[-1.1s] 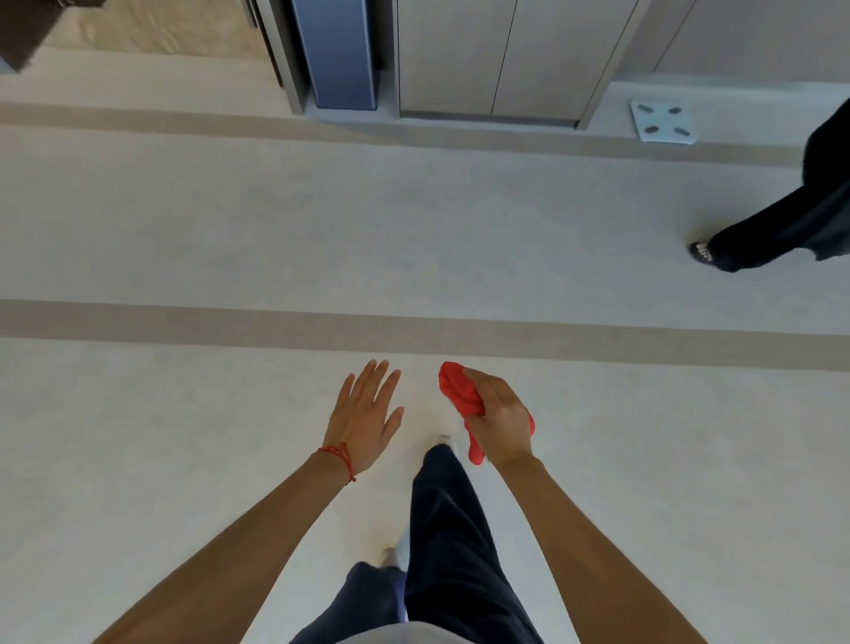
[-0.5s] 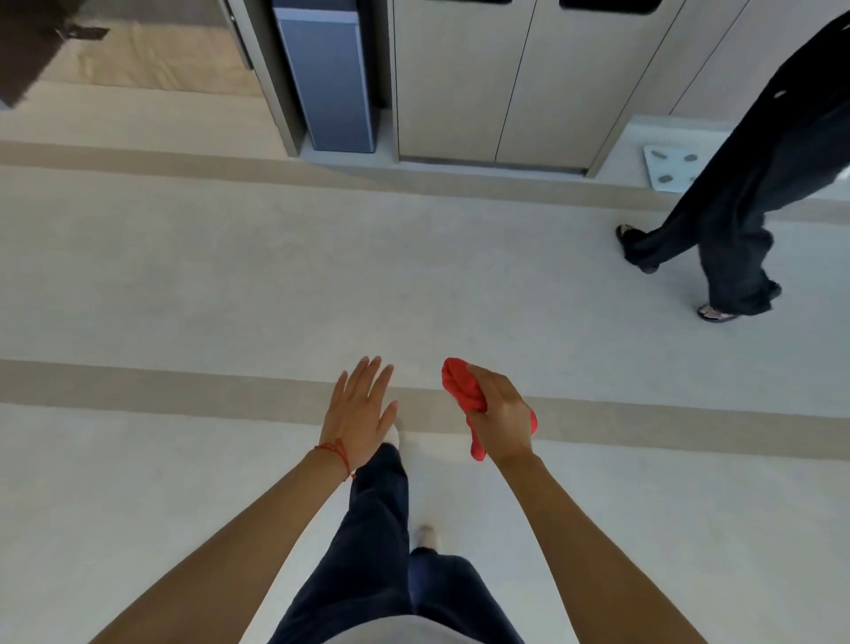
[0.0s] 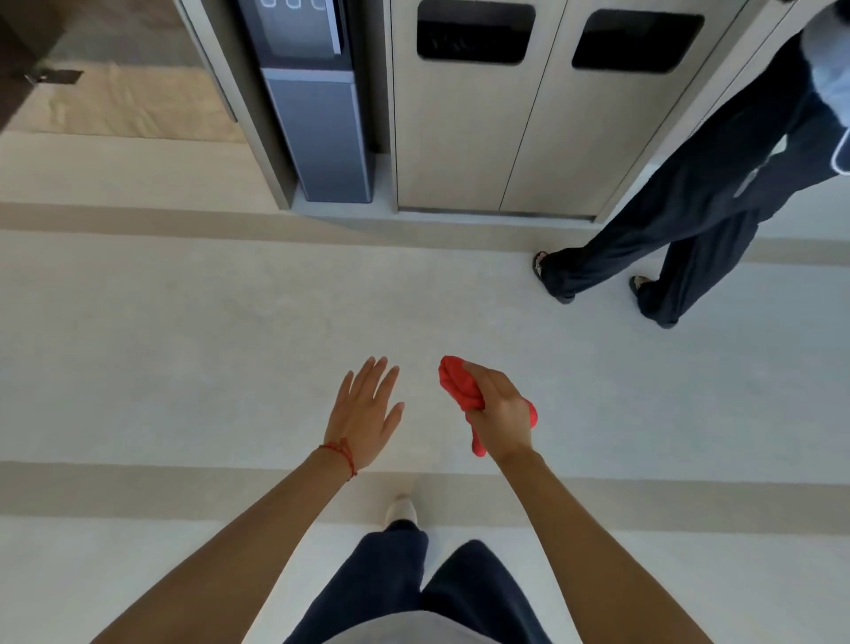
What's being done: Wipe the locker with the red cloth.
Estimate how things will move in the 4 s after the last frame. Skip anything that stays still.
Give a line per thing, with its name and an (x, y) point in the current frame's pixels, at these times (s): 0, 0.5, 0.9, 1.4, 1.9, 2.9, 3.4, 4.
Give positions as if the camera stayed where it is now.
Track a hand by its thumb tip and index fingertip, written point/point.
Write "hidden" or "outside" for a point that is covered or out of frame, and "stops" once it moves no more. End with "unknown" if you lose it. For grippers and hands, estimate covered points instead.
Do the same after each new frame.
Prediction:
red cloth: (470, 394) (457, 254) (453, 161) (445, 92) (462, 28) outside outside outside
left hand: (402, 392)/(390, 375) (409, 244)/(398, 246) (412, 154)/(402, 163) (408, 72)/(402, 85) (428, 30)/(421, 33) outside outside outside
right hand: (473, 392)/(464, 365) (459, 250)/(451, 232) (456, 161)/(449, 143) (446, 92)/(440, 75) (466, 21)/(461, 19) outside outside outside

